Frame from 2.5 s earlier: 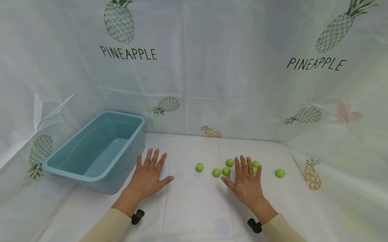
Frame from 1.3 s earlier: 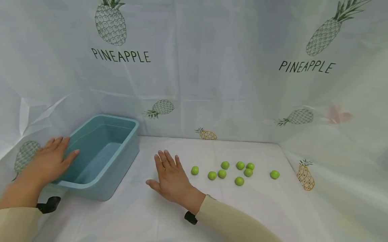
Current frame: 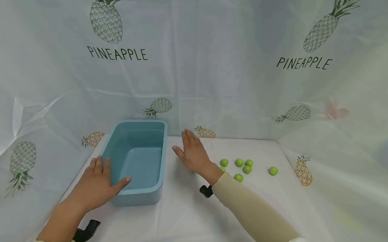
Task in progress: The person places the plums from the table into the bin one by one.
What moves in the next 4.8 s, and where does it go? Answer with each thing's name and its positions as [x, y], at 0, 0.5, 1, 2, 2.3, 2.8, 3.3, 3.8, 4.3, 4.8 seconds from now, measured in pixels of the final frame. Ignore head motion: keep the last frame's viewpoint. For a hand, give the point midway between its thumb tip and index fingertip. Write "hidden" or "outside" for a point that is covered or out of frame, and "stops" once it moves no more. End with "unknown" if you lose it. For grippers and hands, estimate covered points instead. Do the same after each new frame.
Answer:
blue plastic bin: [135, 162] [155, 170] [157, 174] stops
green plum: [194, 168] [194, 168] [194, 168] [194, 168] [194, 168] [194, 168] [195, 167] [206, 156] [207, 149] [202, 142]
left hand: [115, 171] [137, 185] [132, 172] unknown
right hand: [178, 140] [184, 141] [188, 143] [198, 145] [200, 161] [197, 170] [197, 170] [208, 159] [211, 151] [206, 144]

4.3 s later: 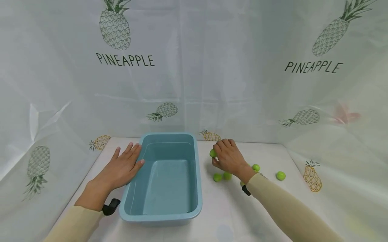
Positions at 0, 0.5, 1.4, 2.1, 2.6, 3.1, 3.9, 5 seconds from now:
green plum: [213, 153] [208, 146] [177, 153] [170, 166] [169, 167] [169, 184] stops
right hand: [217, 156] [212, 148] [180, 155] [171, 168] [171, 170] [173, 164] [218, 170] [219, 178]

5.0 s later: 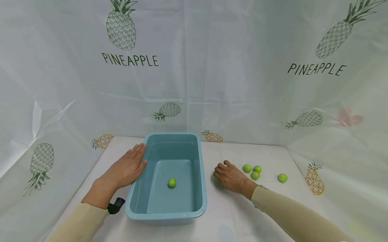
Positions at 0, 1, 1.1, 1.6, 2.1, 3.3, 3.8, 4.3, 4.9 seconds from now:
green plum: [218, 178] [219, 156] [219, 155] [214, 150] [208, 144] [175, 153] [174, 153] [166, 157] [166, 157]
right hand: [221, 178] [222, 158] [222, 157] [218, 154] [211, 146] [178, 156] [176, 157] [177, 156] [202, 144]

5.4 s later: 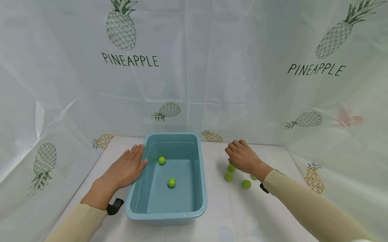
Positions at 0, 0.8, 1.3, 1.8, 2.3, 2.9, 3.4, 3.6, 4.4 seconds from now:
green plum: [232, 168] [232, 168] [230, 169] [233, 161] [232, 157] [229, 153] [226, 151] [224, 149] [200, 141]
right hand: [232, 158] [237, 169] [237, 168] [238, 162] [238, 159] [236, 154] [232, 152] [230, 151] [207, 141]

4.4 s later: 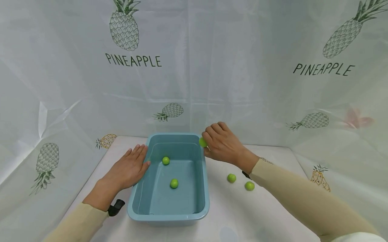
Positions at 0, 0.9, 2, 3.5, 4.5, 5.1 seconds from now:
green plum: [203, 142] [178, 152] [175, 170] stops
green plum: [232, 178] hidden hidden [232, 177] [235, 168] [237, 163]
right hand: [210, 142] [182, 154] [179, 157] [236, 179] [240, 172] [242, 167]

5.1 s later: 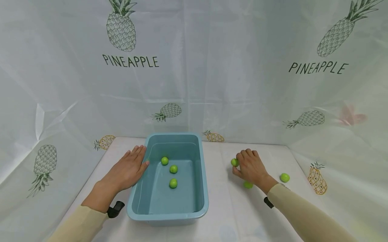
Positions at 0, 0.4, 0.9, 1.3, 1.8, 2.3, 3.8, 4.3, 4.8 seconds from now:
green plum: [235, 162] [235, 160] [234, 157] [230, 155] [224, 152] [213, 142] [179, 158] [181, 178] [181, 178]
right hand: [240, 166] [240, 164] [239, 161] [236, 159] [229, 154] [218, 145] [182, 161] [183, 158] [208, 152]

